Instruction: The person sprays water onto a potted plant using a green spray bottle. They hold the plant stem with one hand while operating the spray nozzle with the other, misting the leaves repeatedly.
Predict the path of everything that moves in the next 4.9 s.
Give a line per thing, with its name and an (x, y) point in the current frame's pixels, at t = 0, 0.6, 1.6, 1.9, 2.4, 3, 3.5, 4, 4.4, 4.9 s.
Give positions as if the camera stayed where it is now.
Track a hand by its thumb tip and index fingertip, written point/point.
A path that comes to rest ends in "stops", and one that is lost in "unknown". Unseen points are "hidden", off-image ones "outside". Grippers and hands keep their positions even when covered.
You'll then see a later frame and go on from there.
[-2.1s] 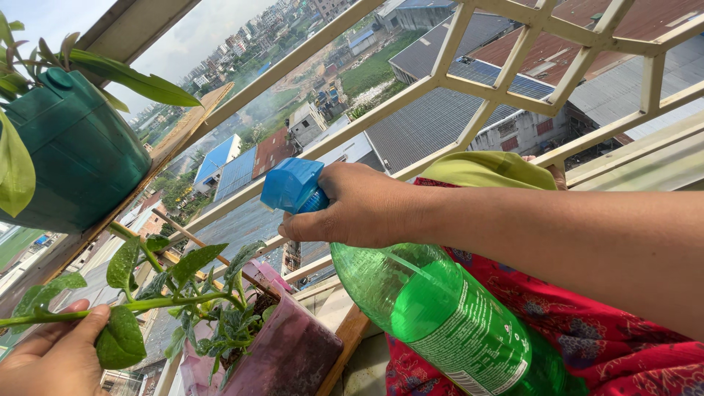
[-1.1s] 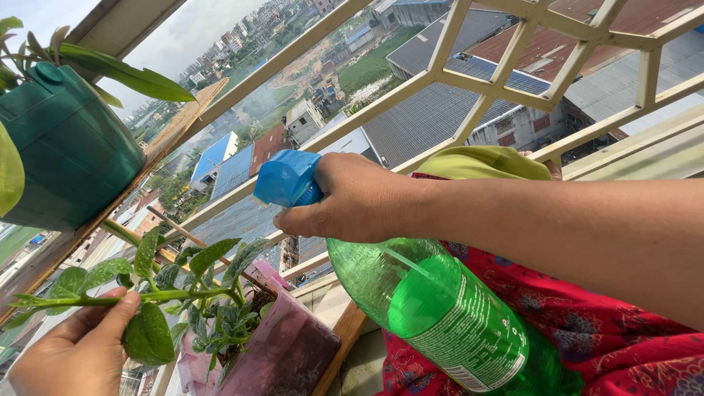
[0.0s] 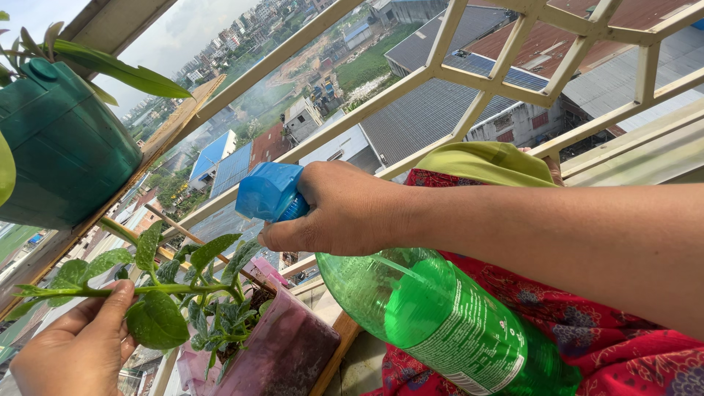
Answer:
green spray bottle with blue nozzle: (412, 299) (406, 318) (413, 303) (415, 296) (414, 296) (411, 301) (410, 302) (410, 315) (407, 334) (315, 369)
leafy green plant stem: (161, 288) (181, 302) (165, 311) (159, 311) (146, 303) (140, 294) (130, 293) (159, 287) (169, 284) (169, 284)
left hand: (122, 287)/(121, 297) (162, 308)/(167, 313) (127, 327)/(126, 329) (114, 327)/(117, 333) (97, 309)/(101, 321) (86, 293)/(89, 305) (75, 289)/(79, 303) (125, 283)/(120, 288) (143, 332)/(38, 322) (280, 327)/(174, 268)
right hand: (267, 243)/(309, 243) (252, 281)/(301, 274) (272, 244)/(321, 238) (274, 237)/(316, 234) (276, 237)/(324, 235) (274, 246)/(322, 239) (272, 249)/(320, 244) (260, 271)/(299, 255) (248, 303)/(302, 291) (115, 363)/(168, 328)

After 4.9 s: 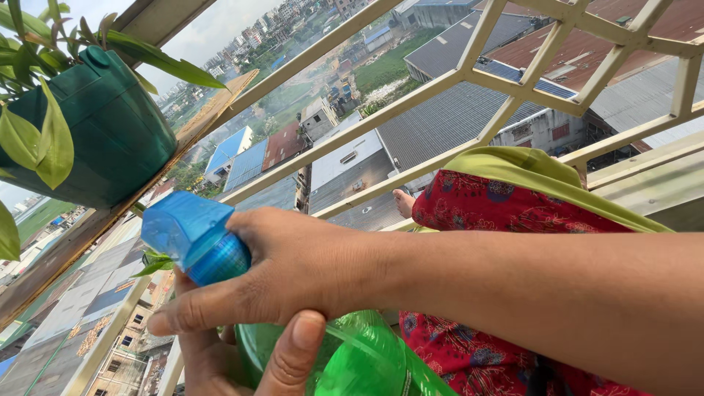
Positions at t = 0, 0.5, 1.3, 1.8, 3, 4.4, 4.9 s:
green spray bottle with blue nozzle: (336, 354) (342, 328) (372, 312) (373, 313) (391, 301) stops
left hand: (305, 309)/(203, 246) (286, 267)/(227, 218) (340, 262)/(280, 237) (343, 265)/(289, 235) (390, 259)/(292, 221) (367, 265)/(301, 220) (362, 270)/(302, 230)
right hand: (154, 326)/(196, 302) (160, 250)/(156, 239) (249, 230)/(259, 247) (251, 231)/(258, 243) (301, 193)/(269, 223) (297, 199)/(274, 216) (289, 210)/(280, 227)

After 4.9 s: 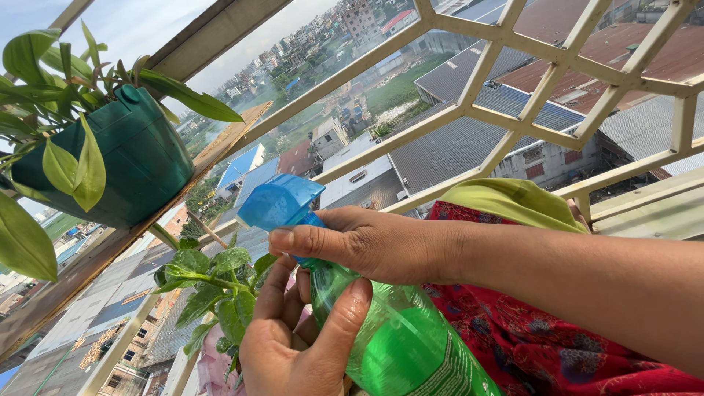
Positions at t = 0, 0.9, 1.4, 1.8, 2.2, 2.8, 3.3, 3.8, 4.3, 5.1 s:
left hand: (354, 293)/(300, 252) (358, 279)/(307, 243) (353, 277)/(312, 247) (353, 286)/(309, 254) (352, 290)/(303, 254) (345, 291)/(294, 259) (339, 294)/(289, 267) (338, 294)/(289, 270) (331, 297)/(279, 274) (334, 294)/(285, 268)
right hand: (285, 238)/(279, 250) (288, 223)/(285, 241) (286, 223)/(288, 243) (279, 238)/(286, 267) (278, 238)/(282, 260) (274, 243)/(281, 269) (273, 247)/(284, 257) (263, 251)/(277, 280) (252, 255)/(264, 275) (256, 256)/(273, 281)

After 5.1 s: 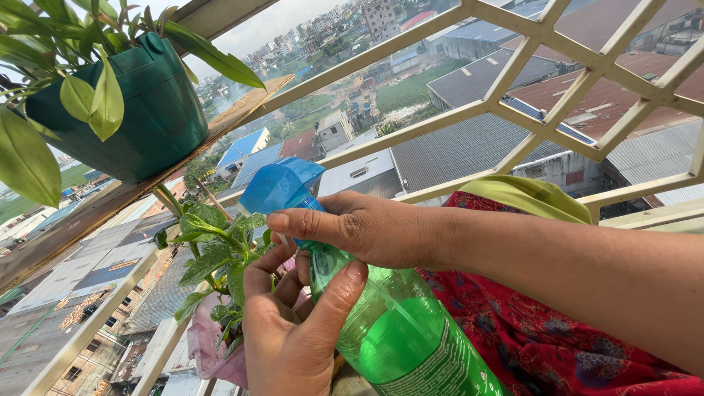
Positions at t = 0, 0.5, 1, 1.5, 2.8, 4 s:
green spray bottle with blue nozzle: (382, 312) (384, 305) (370, 310) (364, 319) (361, 321) (373, 319)
leafy green plant stem: (218, 236) (218, 236) (212, 232) (193, 215) (194, 243) (170, 251)
left hand: (347, 272)/(296, 243) (246, 270)/(252, 254) (244, 250)/(229, 225) (257, 237)/(240, 215) (196, 249)/(187, 218) (120, 242)/(102, 222)
right hand: (277, 221)/(284, 253) (292, 208)/(291, 242) (249, 279)/(236, 239) (239, 263)/(250, 248) (225, 258)/(256, 271) (243, 240)/(275, 262)

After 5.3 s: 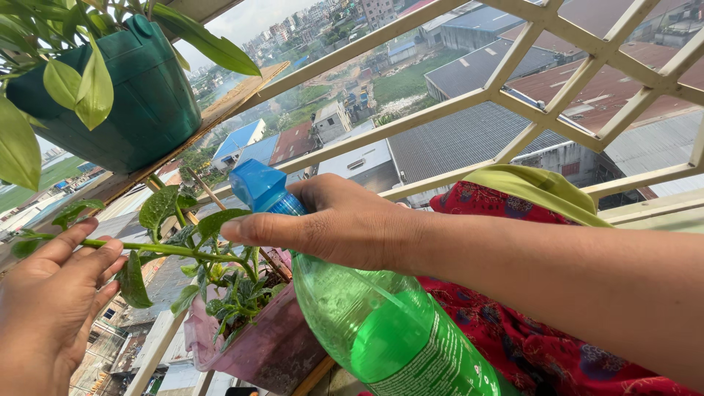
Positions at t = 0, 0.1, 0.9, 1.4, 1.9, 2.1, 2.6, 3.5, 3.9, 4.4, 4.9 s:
green spray bottle with blue nozzle: (372, 315) (368, 320) (353, 331) (356, 329) (357, 325) (357, 327) (356, 329) (361, 322) (354, 332) (349, 336) (348, 338)
left hand: (116, 248)/(93, 227) (115, 250)/(96, 230) (120, 247)/(112, 226) (120, 249)/(115, 228) (123, 255)/(124, 232) (126, 254)/(127, 233) (130, 258)/(132, 237) (129, 262)/(131, 240) (134, 263)/(138, 243) (137, 260)/(145, 240) (145, 260)/(149, 241)
right hand: (234, 234)/(279, 254) (233, 241)/(284, 262) (213, 267)/(257, 283) (213, 262)/(255, 276) (213, 261)/(252, 274) (210, 263)/(242, 273) (205, 255)/(251, 278) (209, 256)/(250, 270) (199, 284)/(235, 281) (179, 291)/(197, 274) (178, 293)/(208, 280)

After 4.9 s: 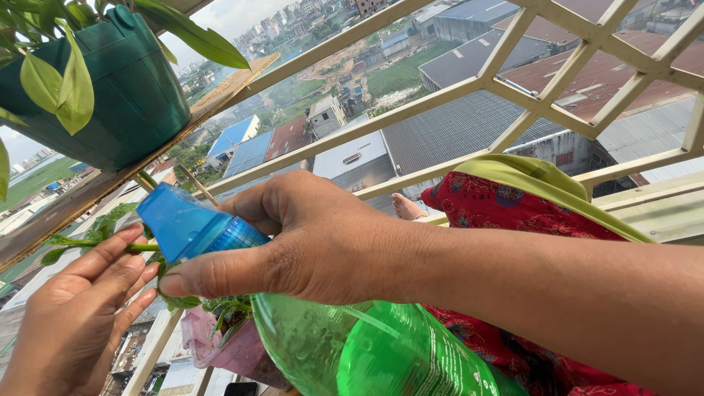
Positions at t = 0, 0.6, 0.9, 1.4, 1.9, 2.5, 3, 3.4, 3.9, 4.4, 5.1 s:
green spray bottle with blue nozzle: (343, 337) (342, 342) (341, 343) (344, 338) (357, 325) (341, 341) (339, 347) (347, 337) (351, 326) stops
leafy green plant stem: (145, 247) (120, 233) (120, 233) (126, 233) (170, 249) (125, 236) (107, 232) (148, 245) (161, 248) (155, 249) (138, 251)
left hand: (135, 259)/(139, 240) (147, 258)/(154, 243) (147, 258)/(153, 244) (149, 257)/(152, 241) (140, 265)/(144, 241) (146, 259)/(151, 246) (140, 258)/(149, 247) (143, 257)/(149, 239) (131, 260)/(135, 241) (119, 259)/(121, 239) (96, 264)/(89, 239)
right hand: (165, 295)/(198, 280) (167, 303)/(198, 291) (160, 300)/(190, 291) (160, 303)/(193, 295) (207, 266)/(245, 273) (174, 306)/(209, 300) (150, 319)/(195, 302) (166, 300)/(213, 291) (195, 276)/(244, 279) (188, 272)/(239, 275) (193, 277)/(242, 274)

